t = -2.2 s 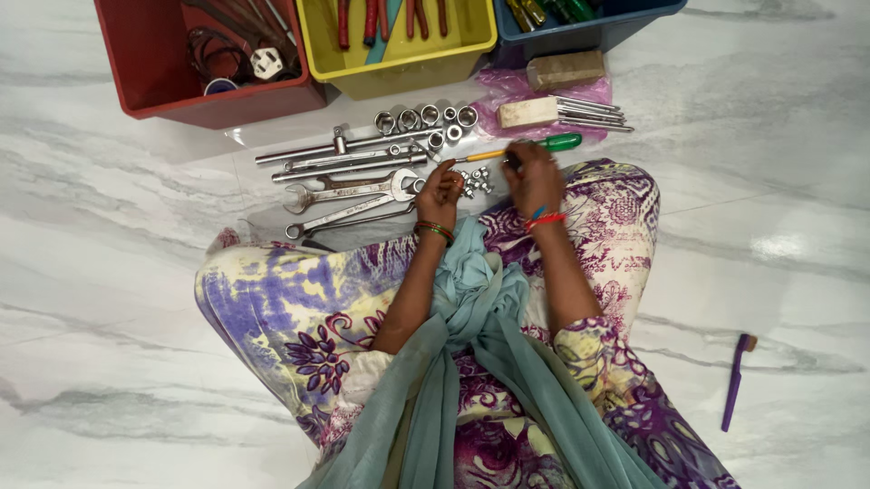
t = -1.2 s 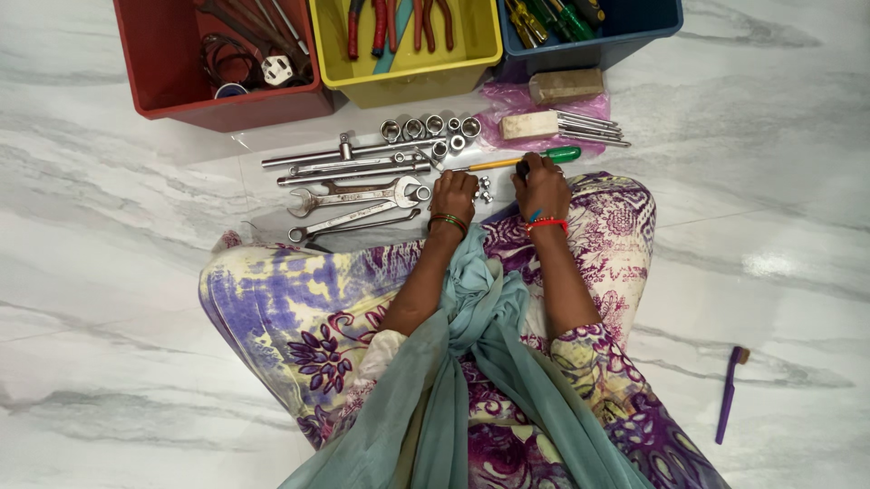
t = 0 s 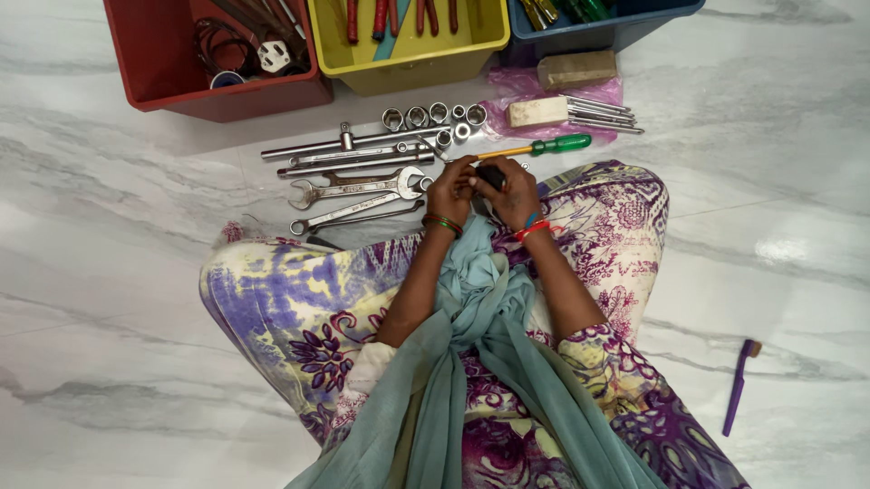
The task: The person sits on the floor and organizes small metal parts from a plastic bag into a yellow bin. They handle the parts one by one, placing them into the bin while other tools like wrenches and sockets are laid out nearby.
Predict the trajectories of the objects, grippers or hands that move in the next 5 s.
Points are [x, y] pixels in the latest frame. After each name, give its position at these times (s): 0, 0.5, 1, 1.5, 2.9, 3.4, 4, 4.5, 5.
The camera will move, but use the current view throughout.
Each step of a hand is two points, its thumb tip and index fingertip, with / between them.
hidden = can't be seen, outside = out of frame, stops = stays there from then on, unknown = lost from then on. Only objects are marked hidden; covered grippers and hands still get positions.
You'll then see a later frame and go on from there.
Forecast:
dark patterned rag: [489, 178] [553, 153] [539, 151] [539, 153] [511, 173] [493, 185] [598, 147] [564, 160] [656, 151]
left hand: [473, 183]/[475, 157] [475, 180]/[473, 165] [476, 193]/[491, 170] [488, 196]/[493, 188] [465, 183]/[470, 175] [466, 173]/[463, 165] [489, 179]/[494, 172] [452, 163]/[451, 155] [461, 161]/[461, 157]
right hand: [474, 181]/[483, 165] [546, 160]/[552, 150] [534, 156]/[545, 152] [528, 149]/[539, 145] [496, 171]/[504, 162] [478, 191]/[482, 173] [586, 140]/[600, 126] [560, 147]/[556, 132] [641, 133]/[667, 121]

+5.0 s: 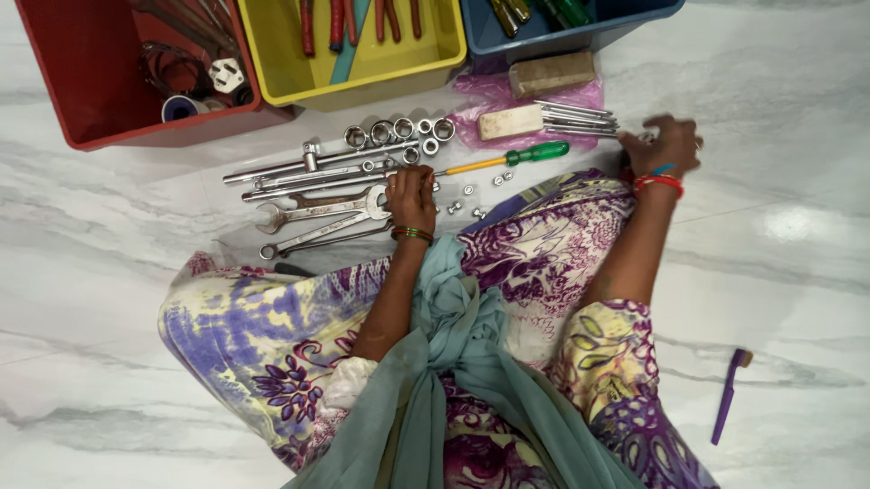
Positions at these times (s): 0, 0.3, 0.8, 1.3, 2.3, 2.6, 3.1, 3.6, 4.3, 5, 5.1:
pink plastic bag: [506, 103] [506, 103] [506, 103] [506, 103] [505, 118] [499, 111] [453, 138] [467, 172] [459, 181] [383, 228] [391, 238]
brown rectangular block: [552, 73] [538, 76] [607, 75] [647, 85] stops
cream rectangular block: [511, 122] [511, 122] [511, 122] [506, 123] [570, 89] stops
bunch of thin steel rods: [579, 120] [579, 120] [579, 120] [579, 120] [562, 131] [564, 124] [571, 117] [569, 135] stops
left hand: [430, 177]/[430, 173] [437, 178]/[436, 173] [460, 172]/[459, 162] [457, 150]/[454, 143] [492, 147]/[490, 142] [488, 139]/[486, 137] [473, 177]/[470, 163] [491, 248]/[485, 217] [393, 224]/[392, 219] [369, 229]/[352, 214] [371, 243]/[345, 220]
right hand: [619, 138]/[645, 125] [542, 103]/[534, 64] [599, 101]/[606, 59] [516, 145]/[514, 107] [560, 133]/[557, 111] [572, 120]/[569, 110] [574, 121]/[579, 103] [491, 194]/[477, 188] [491, 201]/[502, 178] [394, 275]/[388, 237] [402, 254]/[399, 242]

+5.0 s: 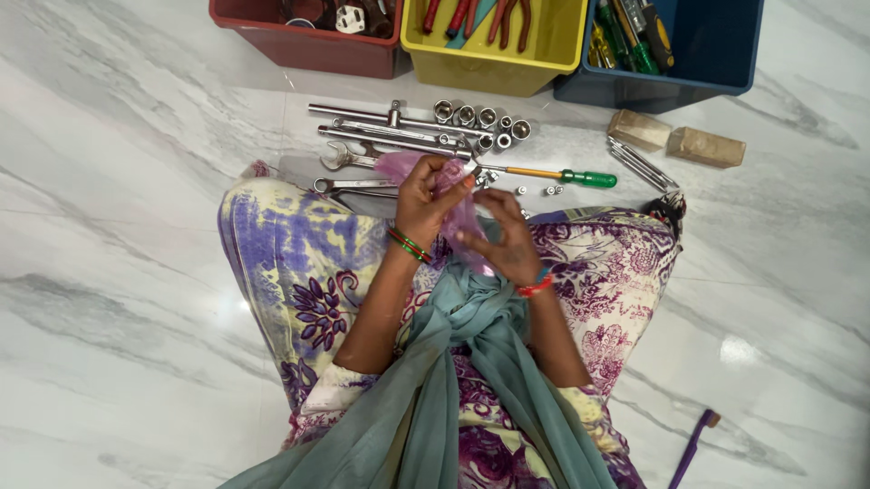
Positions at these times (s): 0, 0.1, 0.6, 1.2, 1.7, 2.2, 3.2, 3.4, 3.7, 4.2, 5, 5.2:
pink plastic bag: [446, 201] [447, 213] [472, 226] [475, 207] [477, 187] [458, 210] [474, 196] [472, 194] [470, 195] [472, 200] [470, 207] [477, 208]
small steel bolt with nut: [549, 192] [549, 192] [549, 192] [549, 192] [549, 192] [549, 192] [561, 205] [557, 203] [551, 201] [537, 199] [479, 200] hidden
left hand: [467, 184]/[455, 166] [463, 197]/[445, 170] [447, 223]/[445, 213] [411, 182]/[410, 157] [455, 213]/[462, 185] [431, 203]/[419, 177] [461, 193]/[441, 161] [461, 192]/[437, 156] [462, 192]/[438, 156] [470, 198]/[448, 158] [472, 215]/[462, 171] [465, 215]/[458, 171]
right hand: [460, 239]/[471, 201] [469, 224]/[468, 213] [512, 225]/[512, 203] [535, 242]/[526, 241] [499, 213]/[513, 175] [541, 211]/[541, 188] [560, 210]/[562, 198] [558, 207]/[561, 197] [552, 206]/[556, 194] [539, 209]/[543, 194] [490, 218]/[480, 203] [502, 212]/[490, 195]

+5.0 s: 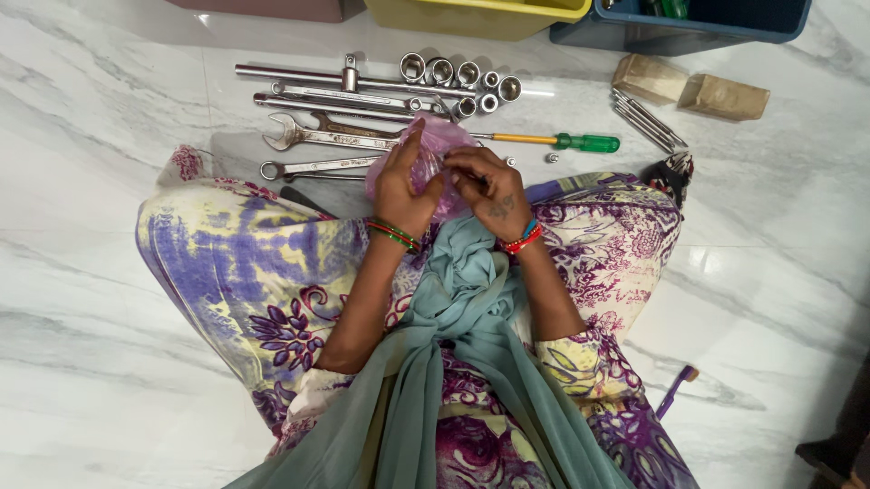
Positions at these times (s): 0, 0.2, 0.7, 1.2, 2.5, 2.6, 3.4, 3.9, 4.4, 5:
pink plastic bag: [432, 163] [441, 164] [454, 166] [456, 165] [456, 166] [455, 165] [453, 166] [451, 165] [449, 164] [444, 160]
small steel bolt with nut: [552, 158] [552, 158] [552, 158] [552, 158] [543, 159] [540, 160] [521, 158] [502, 165] [457, 179] [430, 172]
right hand: [457, 180]/[445, 163] [471, 174]/[457, 155] [550, 145]/[548, 134] [570, 148]/[577, 138] [545, 163]/[544, 156] [545, 164]/[543, 156] [530, 164]/[534, 151] [521, 175]/[525, 155] [477, 190]/[473, 173] [453, 182]/[443, 165]

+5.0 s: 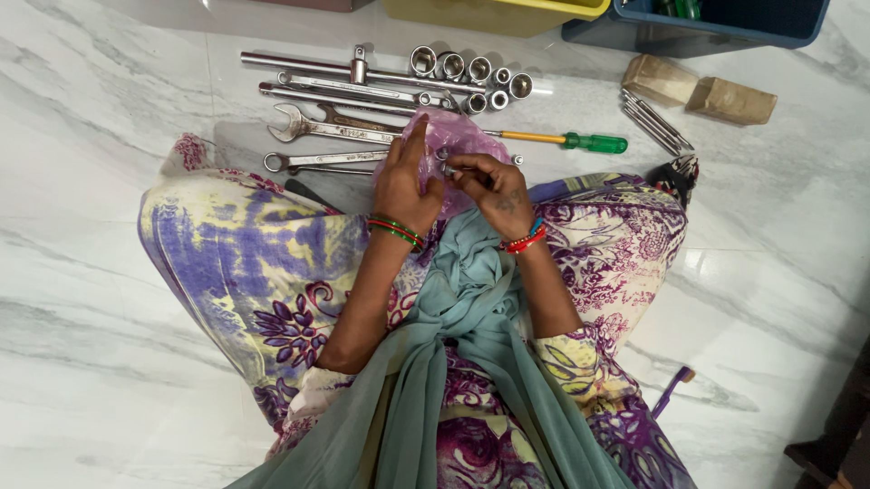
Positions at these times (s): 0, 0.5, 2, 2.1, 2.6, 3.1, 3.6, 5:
pink plastic bag: [453, 155] [452, 155] [448, 166] [448, 166] [456, 162] [460, 171] stops
left hand: [430, 180]/[422, 114] [430, 177]/[422, 113] outside/[707, 463] [619, 334]/[612, 293] [437, 170]/[427, 148] [440, 176]/[428, 142] [436, 172]/[430, 141] [438, 172]/[440, 150]
right hand: [460, 177]/[450, 160] [466, 172]/[458, 155] [556, 140]/[554, 131] [563, 140]/[561, 130] [535, 155]/[538, 145] [521, 169]/[516, 145] [524, 162]/[518, 143] [520, 171]/[525, 149]

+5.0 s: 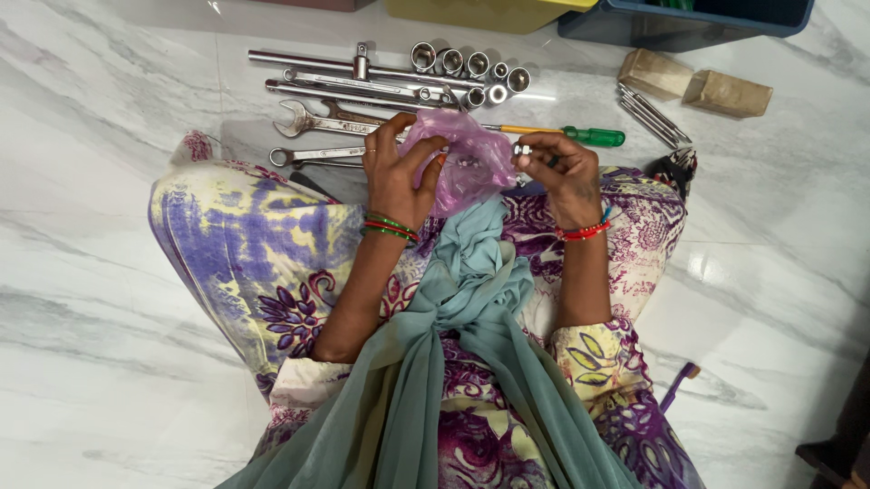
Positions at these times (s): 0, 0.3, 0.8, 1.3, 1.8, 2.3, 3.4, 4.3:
small steel bolt with nut: [522, 149] [498, 170] [465, 171] hidden hidden hidden hidden hidden
small steel bolt with nut: [518, 176] [518, 176] [518, 176] [518, 176] [518, 176] [523, 173] [531, 148] [536, 166]
left hand: [440, 161]/[442, 139] [449, 167]/[434, 136] [413, 186]/[422, 125] [410, 183]/[420, 122] [422, 174]/[427, 123] [425, 173]/[438, 131] [423, 171]/[433, 143] [430, 175]/[445, 157]
right hand: [520, 161]/[524, 139] [501, 181]/[500, 159] [469, 183]/[465, 163] [490, 166]/[484, 149] [545, 151]/[544, 139] [522, 175]/[531, 164] [529, 152]/[528, 140] [545, 169]/[535, 154]

